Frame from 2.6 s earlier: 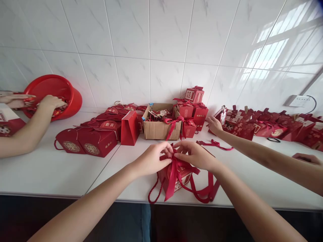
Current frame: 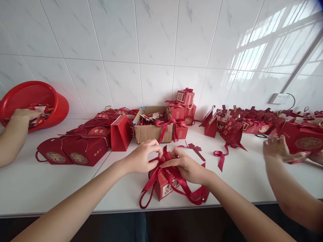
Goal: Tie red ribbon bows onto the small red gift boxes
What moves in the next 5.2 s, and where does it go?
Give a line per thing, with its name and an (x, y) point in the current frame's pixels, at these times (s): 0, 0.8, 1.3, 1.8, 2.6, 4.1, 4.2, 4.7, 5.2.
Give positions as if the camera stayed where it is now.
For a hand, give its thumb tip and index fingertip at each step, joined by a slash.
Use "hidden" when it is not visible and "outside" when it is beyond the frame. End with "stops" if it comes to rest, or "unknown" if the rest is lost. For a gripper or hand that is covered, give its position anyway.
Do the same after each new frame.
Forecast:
red satin ribbon: (164, 165) (165, 167) (164, 167) (164, 167) (165, 168) (166, 167) (166, 167) (165, 167) (166, 172)
left hand: (157, 160)/(160, 160) (161, 158)/(154, 161) (165, 163)/(162, 162) (165, 161)/(160, 165) (162, 155)/(160, 161) unknown
right hand: (174, 164)/(160, 168) (174, 165)/(160, 170) (176, 164)/(162, 163) (177, 170)/(161, 162) (178, 177)/(156, 175) (180, 164)/(176, 166) (181, 164)/(175, 164) (179, 167)/(181, 172) (212, 166)/(213, 167)

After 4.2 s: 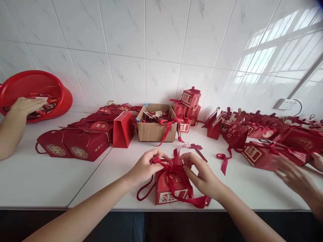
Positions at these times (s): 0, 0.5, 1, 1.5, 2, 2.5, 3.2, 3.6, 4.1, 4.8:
red satin ribbon: (171, 167) (170, 168) (169, 172) (172, 172) (174, 172) (177, 173) (178, 170) (181, 165) (180, 166) (176, 168)
left hand: (167, 165)/(161, 165) (161, 151)/(161, 157) (122, 161)/(118, 158) (168, 175)/(155, 178) (164, 167)/(148, 170) (165, 169)/(148, 170) (170, 172)/(152, 170) (181, 173)/(174, 164) (181, 158)/(178, 159) (170, 173)/(160, 177)
right hand: (186, 166)/(181, 165) (185, 169)/(186, 174) (217, 169)/(218, 171) (181, 166)/(190, 176) (186, 168)/(197, 177) (189, 167)/(199, 177) (188, 167)/(196, 171) (188, 162)/(184, 162) (176, 166)/(177, 168) (178, 168)/(176, 173)

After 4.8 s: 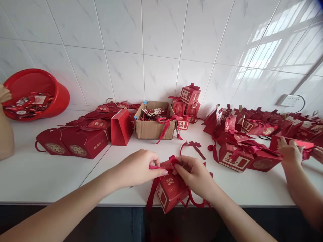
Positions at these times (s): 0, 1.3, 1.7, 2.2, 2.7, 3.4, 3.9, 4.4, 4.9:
small red gift box: (171, 188) (171, 189) (171, 188) (172, 186) (174, 188) (172, 188) (167, 198) stops
red satin ribbon: (171, 166) (174, 164) (175, 164) (170, 168) (172, 167) (173, 166) (172, 174) (173, 176) (172, 184)
left hand: (165, 171)/(155, 175) (169, 166)/(166, 169) (175, 171)/(172, 167) (168, 167)/(171, 168) (167, 165)/(171, 168) (170, 171)/(170, 171) (166, 173)/(167, 178) (165, 173)/(167, 176) (162, 175)/(170, 175)
right hand: (173, 166)/(171, 171) (171, 165)/(179, 164) (176, 163)/(184, 164) (175, 171)/(169, 170) (174, 170)/(174, 179) (175, 168)/(171, 172) (179, 172)/(176, 166) (177, 170)/(174, 161) (182, 177)/(166, 186)

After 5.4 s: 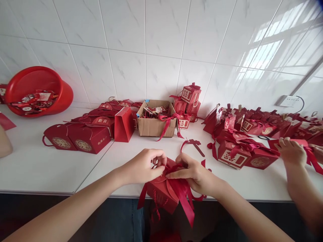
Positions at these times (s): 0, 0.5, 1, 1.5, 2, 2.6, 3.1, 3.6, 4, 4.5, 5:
small red gift box: (167, 189) (166, 189) (166, 188) (166, 189) (167, 188) (167, 188) (168, 183) (169, 182) (172, 183) (173, 181) (173, 180)
red satin ribbon: (174, 177) (174, 176) (173, 176) (174, 177) (176, 177) (175, 177) (173, 170) (175, 169) stops
left hand: (162, 166)/(164, 168) (165, 162)/(169, 165) (160, 169)/(164, 172) (165, 167)/(167, 175) (168, 177)/(167, 177) (168, 172)/(163, 175) (167, 163)/(161, 167) (175, 162)/(162, 167) (173, 162)/(160, 168) (174, 163)/(160, 169) (171, 161)/(160, 170)
right hand: (182, 174)/(164, 178) (182, 177)/(164, 181) (181, 176)/(164, 182) (182, 176)/(164, 180) (184, 176)/(166, 184) (183, 176)/(165, 180) (181, 168)/(174, 168) (182, 165)/(183, 162) (186, 162)/(190, 161) (187, 165)/(193, 166) (188, 163)/(199, 164)

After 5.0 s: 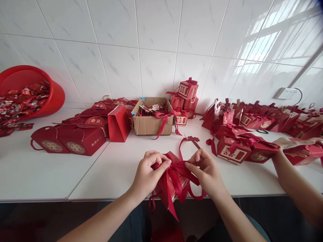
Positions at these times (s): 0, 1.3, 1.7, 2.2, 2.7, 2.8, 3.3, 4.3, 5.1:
small red gift box: (171, 181) (169, 181) (169, 181) (167, 182) (166, 182) (166, 182) (166, 180) (176, 184) (179, 178)
red satin ribbon: (174, 169) (167, 170) (167, 170) (165, 171) (164, 170) (164, 170) (164, 168) (179, 173) (181, 165)
left hand: (168, 161)/(156, 171) (165, 161)/(163, 167) (165, 162)/(159, 168) (159, 156)/(160, 167) (160, 162)/(155, 170) (159, 162)/(153, 170) (159, 161)/(154, 171) (160, 173)/(154, 163) (153, 164)/(144, 171)
right hand: (186, 162)/(198, 163) (171, 166)/(168, 170) (172, 165)/(169, 174) (172, 165)/(167, 172) (169, 166)/(163, 165) (168, 166)/(163, 166) (168, 165)/(165, 169) (198, 168)/(201, 175) (212, 151)/(205, 149)

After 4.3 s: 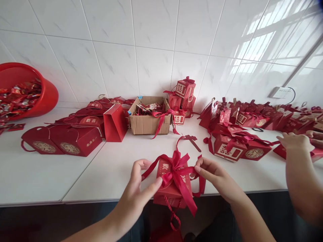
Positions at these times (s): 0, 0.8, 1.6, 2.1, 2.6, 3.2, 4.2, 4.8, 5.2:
small red gift box: (173, 183) (175, 177) (179, 179) (180, 181) (179, 180) stops
red satin ribbon: (176, 172) (177, 164) (181, 166) (184, 164) (183, 158) (181, 162) (176, 160) (181, 159) (182, 157)
left hand: (156, 173)/(151, 163) (149, 164)/(140, 171) (172, 163)/(173, 164) (174, 165)/(177, 166) (182, 145)/(182, 147) (177, 150)/(180, 148) (154, 157)/(161, 160) (185, 147)/(187, 141) (202, 139)/(203, 123)
right hand: (195, 167)/(197, 173) (209, 150)/(202, 147) (195, 159)/(196, 169) (196, 149)/(193, 150) (191, 152)/(188, 149) (180, 158)/(178, 157) (177, 160)/(176, 164) (175, 159)/(176, 170) (179, 156)/(178, 171)

